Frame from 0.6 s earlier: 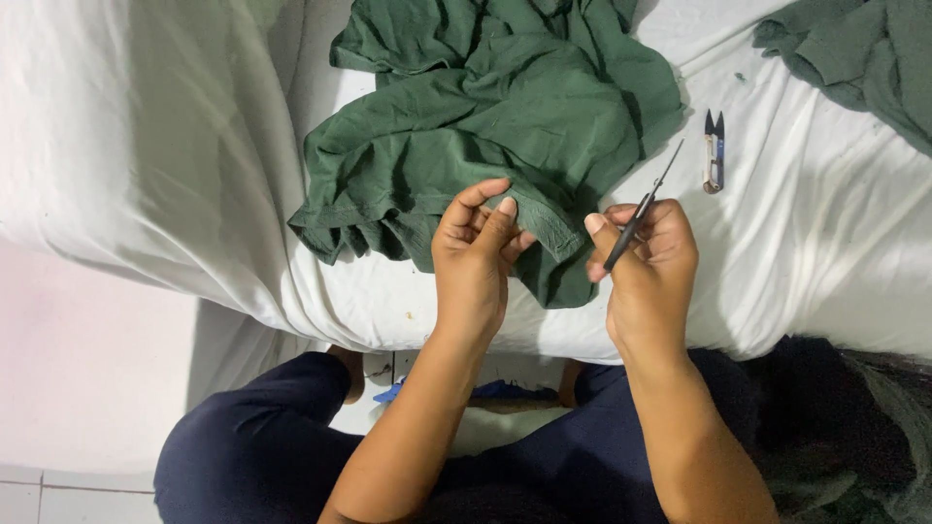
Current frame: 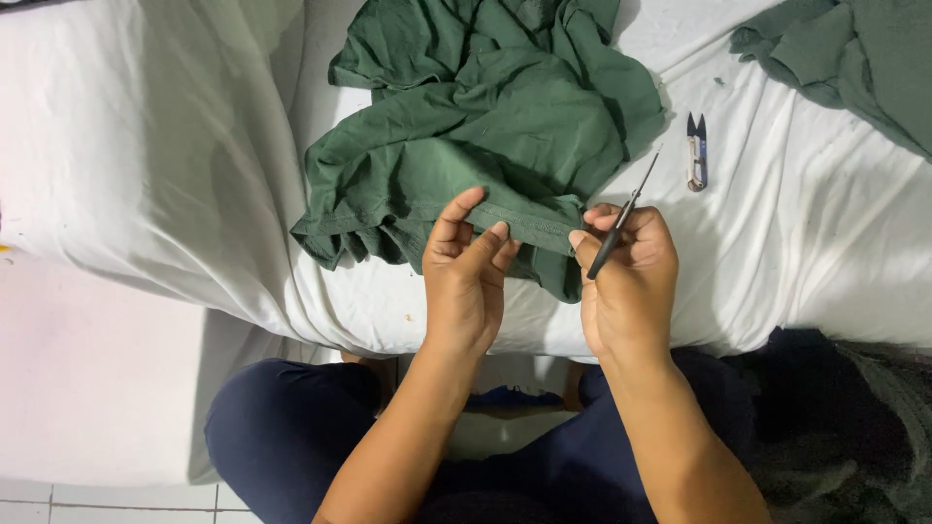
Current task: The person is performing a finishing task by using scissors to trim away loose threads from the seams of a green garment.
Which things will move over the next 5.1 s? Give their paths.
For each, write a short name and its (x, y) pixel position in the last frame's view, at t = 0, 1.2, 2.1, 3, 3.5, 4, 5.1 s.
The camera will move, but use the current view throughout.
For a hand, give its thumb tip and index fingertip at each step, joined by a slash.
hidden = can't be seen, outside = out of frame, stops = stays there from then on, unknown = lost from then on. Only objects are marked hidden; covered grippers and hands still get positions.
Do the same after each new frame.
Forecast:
black-handled scissors: (623, 215) (653, 204) (579, 217) (590, 206) (546, 225) (583, 212) (538, 235)
left hand: (499, 226)/(479, 197) (458, 215)/(434, 194) (497, 237)/(482, 205) (459, 216)/(440, 189) (478, 232)/(456, 200) (426, 210)/(411, 188) (461, 226)/(429, 181)
right hand: (567, 232)/(600, 226) (590, 225)/(625, 223) (533, 224)/(562, 217) (551, 205)/(582, 201) (510, 227)/(533, 221) (537, 223)/(562, 215) (495, 236)/(528, 221)

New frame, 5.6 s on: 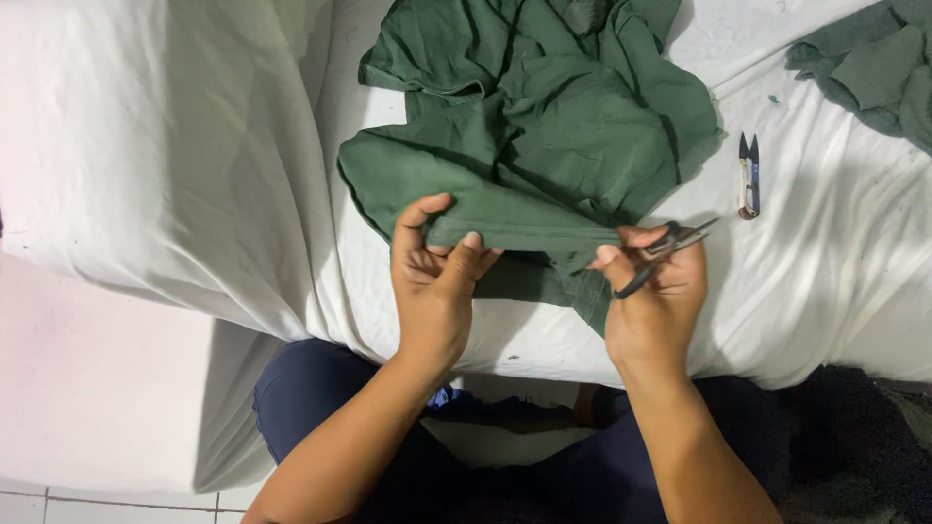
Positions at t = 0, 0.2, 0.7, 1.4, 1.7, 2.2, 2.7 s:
black-handled scissors: (661, 250) (680, 243) (691, 229) (607, 270) (651, 261) (673, 241) (606, 281)
left hand: (472, 236)/(444, 201) (460, 236)/(428, 202) (454, 232)/(404, 197) (531, 280)/(465, 224) (512, 264)/(449, 211) (498, 260)/(446, 204) (525, 272)/(479, 211)
right hand: (603, 244)/(640, 243) (618, 243)/(653, 242) (630, 238)/(665, 240) (559, 257)/(593, 259) (596, 249)/(633, 253) (610, 242)/(646, 241) (553, 280)/(598, 264)

